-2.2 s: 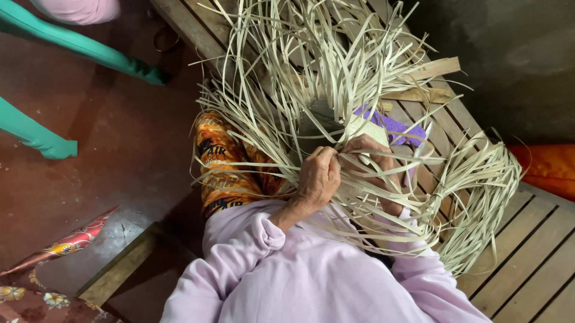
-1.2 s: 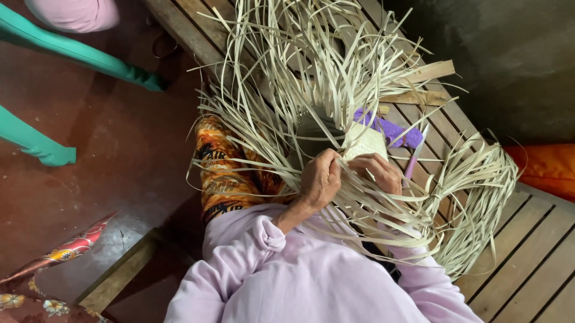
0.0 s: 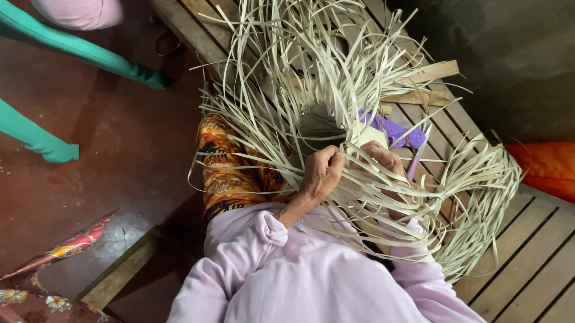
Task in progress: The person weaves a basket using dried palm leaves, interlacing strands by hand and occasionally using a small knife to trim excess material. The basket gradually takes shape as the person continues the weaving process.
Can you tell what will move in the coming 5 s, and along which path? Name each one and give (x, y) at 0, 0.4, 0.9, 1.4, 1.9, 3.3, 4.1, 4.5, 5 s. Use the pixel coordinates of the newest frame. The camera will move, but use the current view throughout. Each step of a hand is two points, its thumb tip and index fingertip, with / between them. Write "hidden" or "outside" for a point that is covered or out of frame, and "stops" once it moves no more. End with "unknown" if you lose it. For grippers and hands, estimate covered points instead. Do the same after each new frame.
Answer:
left hand: (342, 157)/(344, 164) (342, 156)/(340, 163) (346, 153)/(344, 162) (343, 156)/(342, 159) (346, 150)/(337, 163) (333, 143)/(331, 151) (339, 151)/(329, 153) (339, 156)/(338, 157) (366, 164)/(361, 154)
right hand: (358, 173)/(358, 163) (417, 183)/(389, 172) (365, 163)/(360, 147) (352, 165)/(357, 160) (407, 164)/(412, 157) (409, 190)/(402, 189) (355, 168)/(355, 153) (351, 174)/(349, 184) (345, 174)/(339, 172)

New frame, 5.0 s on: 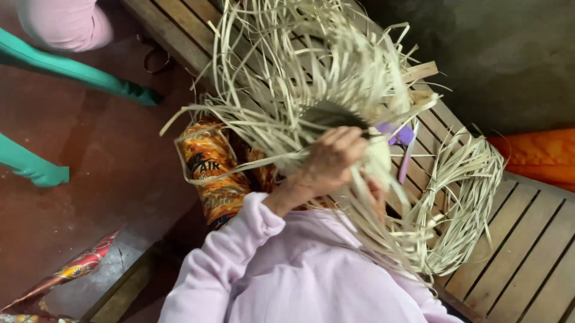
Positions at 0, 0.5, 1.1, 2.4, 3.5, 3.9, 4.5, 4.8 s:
partly woven palm leaf basket: (346, 133) (322, 139) (325, 134) stops
left hand: (365, 162)/(360, 153) (314, 163)/(314, 165) (312, 165)/(314, 166) (323, 163)/(325, 164) (320, 153)/(320, 155) (322, 160)/(321, 159) (320, 157)/(322, 162) (322, 153)/(324, 158)
right hand: (346, 173)/(339, 172) (335, 175)/(329, 169) (322, 167)/(317, 153) (333, 158)/(328, 157) (329, 166)/(327, 158) (332, 149)/(328, 149) (333, 152)/(337, 155) (337, 160)/(337, 161)

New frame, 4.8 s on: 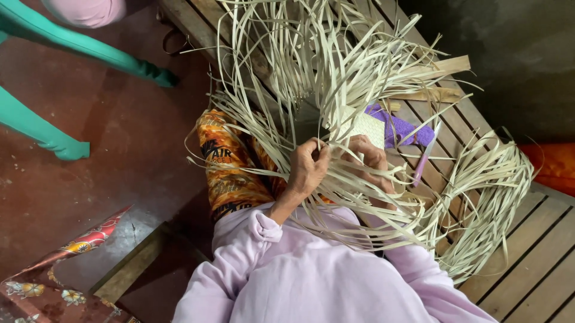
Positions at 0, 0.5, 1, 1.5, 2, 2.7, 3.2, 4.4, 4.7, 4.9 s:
left hand: (329, 149)/(330, 154) (336, 151)/(334, 154) (336, 148)/(330, 141) (332, 144)/(334, 148) (336, 143)/(337, 150) (337, 141)/(339, 151) (337, 140)/(335, 151) (318, 144)/(315, 147) (326, 148)/(323, 156) (320, 149)/(318, 154)
right hand: (344, 158)/(344, 159) (366, 158)/(356, 148) (331, 154)/(330, 140) (335, 158)/(340, 151) (340, 150)/(340, 140) (341, 145)/(341, 137) (388, 174)/(384, 177) (461, 204)/(450, 208) (351, 163)/(350, 144) (339, 154)/(338, 141)

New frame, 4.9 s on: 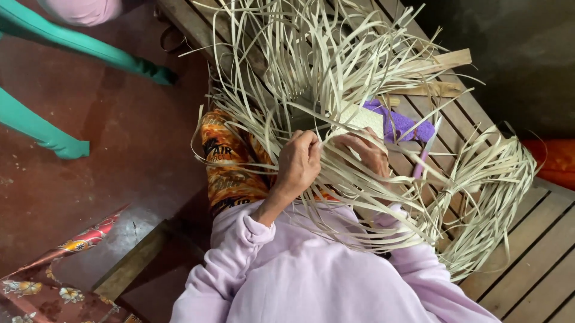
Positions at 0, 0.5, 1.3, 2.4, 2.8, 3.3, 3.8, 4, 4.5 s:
left hand: (318, 145)/(316, 150) (320, 149)/(321, 152) (329, 148)/(333, 151) (323, 144)/(329, 146) (330, 152)/(335, 148) (330, 147)/(334, 149) (329, 145)/(334, 147) (325, 149)/(326, 154) (334, 150)/(334, 158)
right hand: (337, 150)/(336, 137) (339, 150)/(338, 139) (334, 160)/(333, 152) (337, 162)/(335, 150) (342, 142)/(338, 142) (348, 140)/(347, 140) (379, 167)/(354, 167) (466, 163)/(445, 161) (341, 144)/(345, 140)

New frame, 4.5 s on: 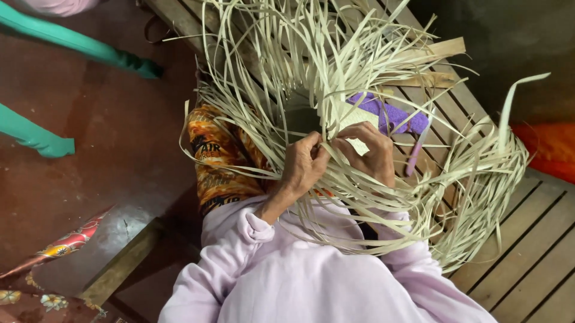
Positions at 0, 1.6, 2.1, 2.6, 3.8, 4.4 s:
right hand: (332, 140)/(336, 136) (446, 198)/(407, 188) (436, 190)/(394, 178) (420, 195)/(385, 180) (403, 187)/(380, 151) (370, 166)/(361, 147)

